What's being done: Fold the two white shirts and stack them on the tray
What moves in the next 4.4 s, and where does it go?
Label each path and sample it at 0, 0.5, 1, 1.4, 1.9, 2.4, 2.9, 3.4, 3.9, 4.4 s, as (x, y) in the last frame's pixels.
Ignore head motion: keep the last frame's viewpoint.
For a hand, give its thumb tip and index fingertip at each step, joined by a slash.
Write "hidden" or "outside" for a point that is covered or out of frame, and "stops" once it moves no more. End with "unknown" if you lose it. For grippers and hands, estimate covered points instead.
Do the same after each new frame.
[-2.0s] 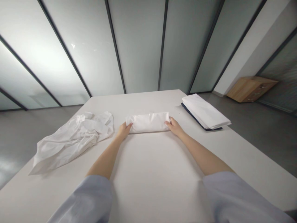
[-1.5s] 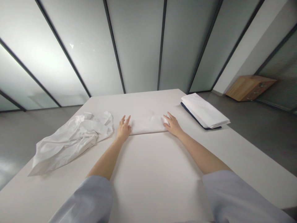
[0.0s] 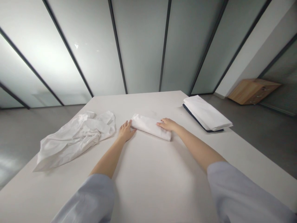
white shirt: (151, 127) (148, 128) (158, 129) (182, 123) (199, 111) (208, 110) (212, 110) stops
right hand: (156, 124)/(161, 124) (148, 128)/(150, 126) (159, 129)/(161, 128) (182, 121)/(184, 121) (203, 104)/(206, 105) (206, 103)/(208, 106) (193, 104)/(196, 100) (163, 126)/(163, 124) stops

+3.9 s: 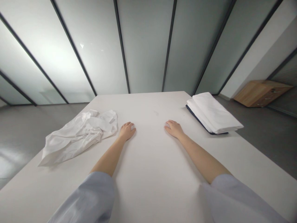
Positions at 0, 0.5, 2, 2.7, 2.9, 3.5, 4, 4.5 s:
white shirt: (81, 134) (81, 134) (146, 117) (145, 116) (146, 116) (146, 118) stops
left hand: (134, 128)/(134, 125) (131, 128)/(130, 122) (134, 122)/(136, 119) (142, 127)/(136, 126) (142, 127)/(134, 121) (138, 125)/(133, 121) (144, 129)/(140, 120) (150, 137)/(148, 128)
right hand: (165, 127)/(165, 124) (165, 127)/(165, 124) (155, 132)/(153, 132) (157, 131)/(157, 131) (159, 127)/(157, 126) (166, 124)/(168, 126) (163, 128)/(160, 122) (160, 134)/(152, 127)

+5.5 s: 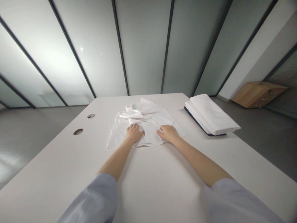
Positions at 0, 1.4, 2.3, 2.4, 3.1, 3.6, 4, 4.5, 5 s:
white shirt: (146, 124) hidden (148, 128) (148, 128) (146, 132) (147, 145) (148, 147) stops
right hand: (158, 131)/(160, 130) (161, 124)/(160, 126) unknown

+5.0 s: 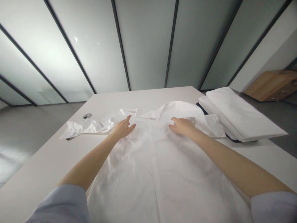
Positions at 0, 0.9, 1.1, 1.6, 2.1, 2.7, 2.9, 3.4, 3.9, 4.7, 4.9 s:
white shirt: (154, 155) (155, 154) (154, 153) (150, 149) (151, 151) (152, 151) (152, 151) (152, 151) (151, 150) (151, 155) (150, 159)
left hand: (135, 125)/(131, 115) (144, 126)/(139, 118) (141, 131)/(134, 123) (138, 126)/(133, 121) (140, 133)/(135, 127) stops
right hand: (169, 126)/(171, 122) (161, 121)/(160, 114) (169, 132)/(171, 124) (168, 127)/(171, 120) (170, 127)/(174, 124) (176, 128)/(175, 126) (174, 128)/(174, 126) (177, 128)/(174, 126) (194, 125)/(198, 121) (266, 60)/(272, 57) (198, 81)/(199, 76)

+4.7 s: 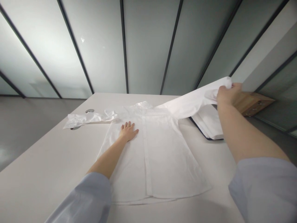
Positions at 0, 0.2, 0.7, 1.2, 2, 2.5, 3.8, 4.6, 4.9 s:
left hand: (137, 130)/(133, 124) (137, 130)/(134, 124) (135, 125)/(135, 128) (129, 131)/(137, 137) (130, 129)/(129, 123) (134, 130)/(132, 123) (134, 132)/(131, 124) (129, 126)/(128, 124) (128, 127)/(128, 125)
right hand: (224, 84)/(229, 82) (184, 91)/(185, 89) (160, 133)/(161, 127) (162, 124)/(164, 120) (161, 125)/(162, 121) (161, 130)/(163, 127) (164, 130)/(167, 124) (164, 130)/(164, 126) (164, 130)/(164, 126)

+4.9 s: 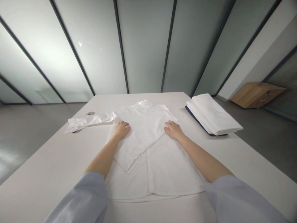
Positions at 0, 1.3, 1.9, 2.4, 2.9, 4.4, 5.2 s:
right hand: (165, 128)/(165, 123) (165, 128)/(164, 124) (165, 128)/(164, 124) (139, 120)/(141, 117) (160, 121)/(161, 120) (179, 139)/(176, 135) (170, 129)/(167, 126)

